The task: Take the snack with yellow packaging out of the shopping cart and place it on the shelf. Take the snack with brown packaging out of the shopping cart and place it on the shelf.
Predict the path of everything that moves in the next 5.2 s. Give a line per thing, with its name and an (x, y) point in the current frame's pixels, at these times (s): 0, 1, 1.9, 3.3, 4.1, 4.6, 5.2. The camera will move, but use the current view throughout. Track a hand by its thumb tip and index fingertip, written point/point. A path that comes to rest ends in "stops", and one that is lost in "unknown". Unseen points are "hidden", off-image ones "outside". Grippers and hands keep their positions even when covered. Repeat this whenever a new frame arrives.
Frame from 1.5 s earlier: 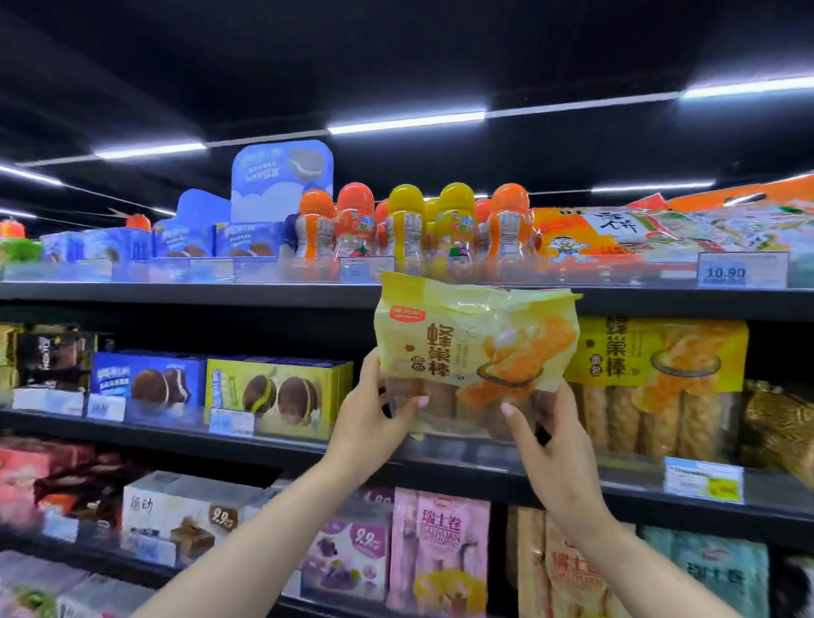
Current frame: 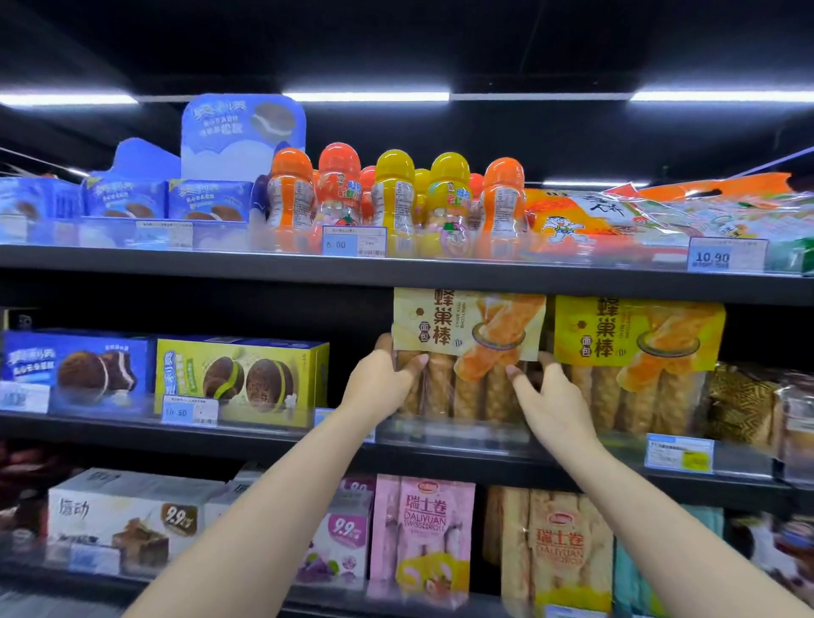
pale yellow bag of bread sticks: (466, 357) (485, 359) hidden hidden hidden hidden hidden
left hand: (422, 353)/(402, 340) (435, 442)/(414, 389) unknown
right hand: (511, 364)/(531, 365) (521, 436)/(520, 382) unknown

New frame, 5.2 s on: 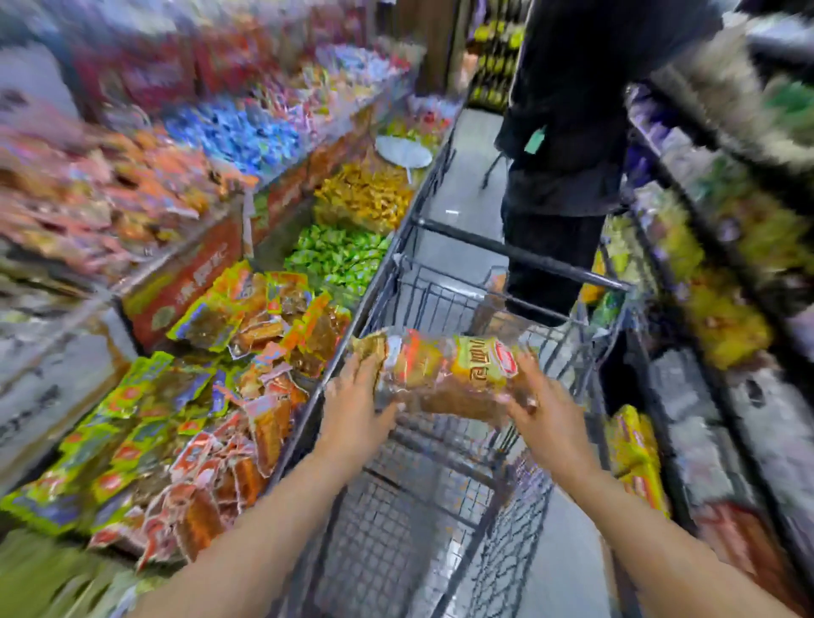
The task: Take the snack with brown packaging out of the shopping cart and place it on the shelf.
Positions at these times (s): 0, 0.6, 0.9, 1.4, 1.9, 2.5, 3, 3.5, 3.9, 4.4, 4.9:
brown and gold pack of mini bread: (445, 375) (640, 198) (648, 273) (610, 300) (621, 406) (530, 217) (646, 176) (749, 410) outside outside outside
left hand: (402, 398)/(375, 349) (513, 137)/(495, 118) outside/(514, 104) (522, 162)/(444, 118) (545, 447)/(580, 254) (483, 250)/(450, 235) (628, 256)/(618, 210) (744, 372)/(630, 168) outside outside/(754, 397) outside
right hand: (498, 395)/(520, 346) (786, 296)/outside (743, 464)/outside (804, 498)/outside (803, 494)/outside (651, 361)/(720, 262) (639, 337)/(749, 169) outside outside outside outside

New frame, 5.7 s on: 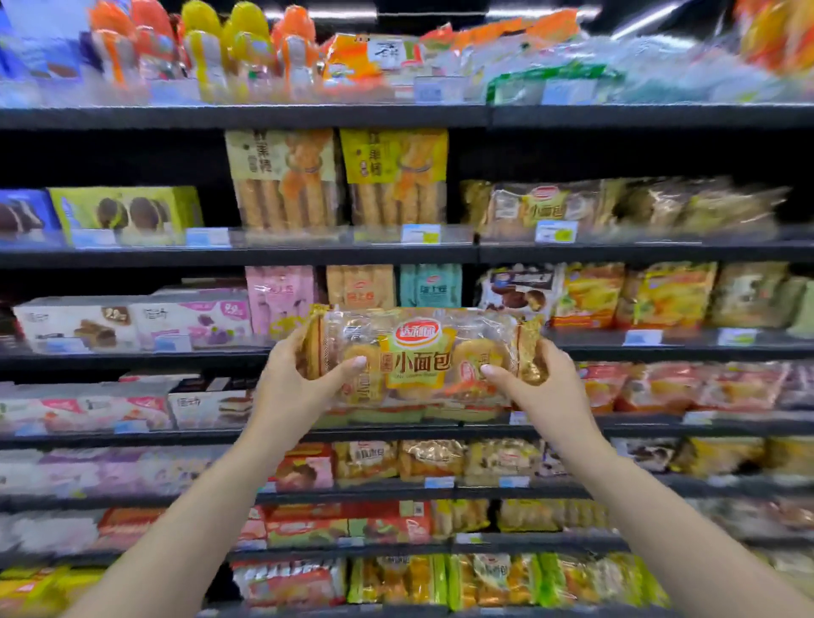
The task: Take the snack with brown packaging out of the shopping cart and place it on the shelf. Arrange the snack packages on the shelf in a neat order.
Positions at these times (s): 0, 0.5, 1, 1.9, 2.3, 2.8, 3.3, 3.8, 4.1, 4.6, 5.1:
brown and gold pack of mini bread: (420, 357) (663, 319) (652, 230) (566, 191) (552, 202) (551, 209) stops
left hand: (367, 359)/(328, 329) (613, 316)/(567, 290) (616, 226)/(565, 203) (531, 188)/(494, 169) (521, 199)/(489, 169) (518, 210)/(487, 189) (535, 245)/(518, 214) (518, 312)/(489, 286) (506, 309)/(480, 281) (497, 309)/(477, 275) (505, 307)/(487, 291)
right hand: (482, 362)/(502, 345) (760, 327)/(769, 308) (717, 240)/(739, 222) (608, 196)/(649, 164) (592, 209)/(618, 174) (598, 209)/(620, 180) (635, 255)/(631, 223) (561, 317)/(568, 294) (540, 306)/(556, 282) (536, 308)/(552, 283) (548, 311)/(556, 291)

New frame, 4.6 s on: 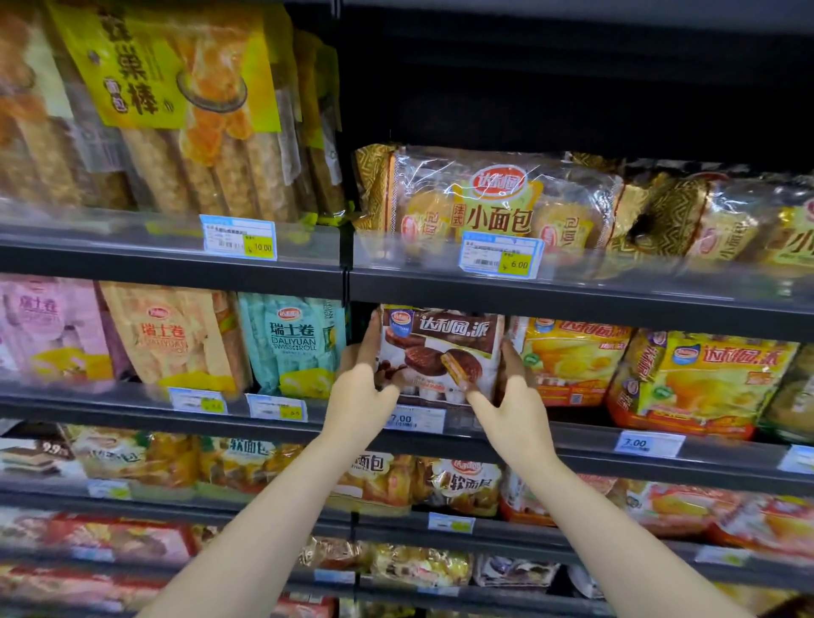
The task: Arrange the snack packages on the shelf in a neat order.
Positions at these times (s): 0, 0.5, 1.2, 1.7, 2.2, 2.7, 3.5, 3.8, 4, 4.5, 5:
left hand: (401, 370)/(371, 309) (406, 375)/(383, 340) (549, 413)/(520, 355) (585, 422)/(538, 375) (571, 382)/(525, 328) (564, 378)/(518, 324) (573, 404)/(528, 359) (644, 420)/(607, 354) (692, 433)/(656, 364) (717, 414)/(686, 395) (732, 413)/(684, 367)
right hand: (462, 379)/(501, 335) (479, 391)/(504, 352) (635, 417)/(637, 374) (661, 447)/(642, 401) (608, 406)/(612, 386) (595, 394)/(627, 335) (634, 419)/(641, 372) (711, 440)/(723, 391) (757, 435)/(785, 393) (754, 431)/outside (767, 426)/(778, 372)

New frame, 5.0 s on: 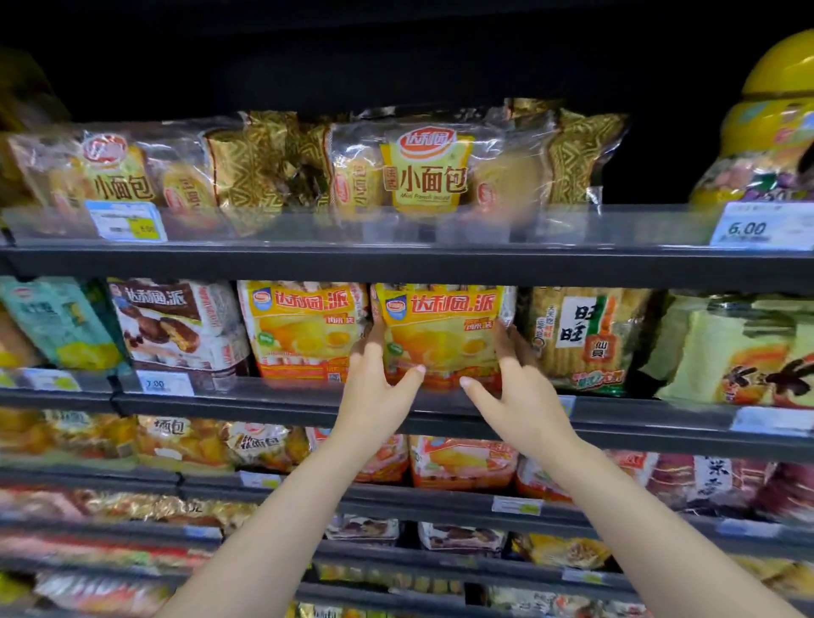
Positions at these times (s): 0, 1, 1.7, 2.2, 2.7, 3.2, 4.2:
left hand: (422, 362)/(391, 319) (617, 371)/(570, 330) (581, 370)/(547, 293) (677, 364)/(638, 303) (776, 369)/(802, 313) (738, 394)/(770, 338) outside
right hand: (462, 373)/(497, 319) (652, 377)/(674, 333) (617, 382)/(633, 317) (789, 386)/(790, 348) outside outside outside

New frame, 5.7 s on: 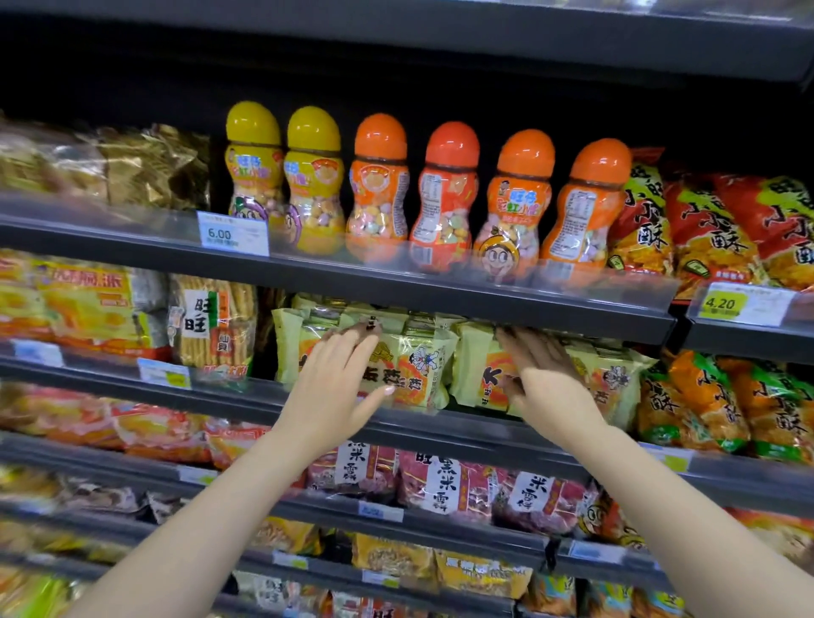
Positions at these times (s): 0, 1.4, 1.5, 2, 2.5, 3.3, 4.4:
left hand: (391, 384)/(372, 339) outside outside outside outside outside outside
right hand: (501, 379)/(502, 332) outside outside outside outside outside outside

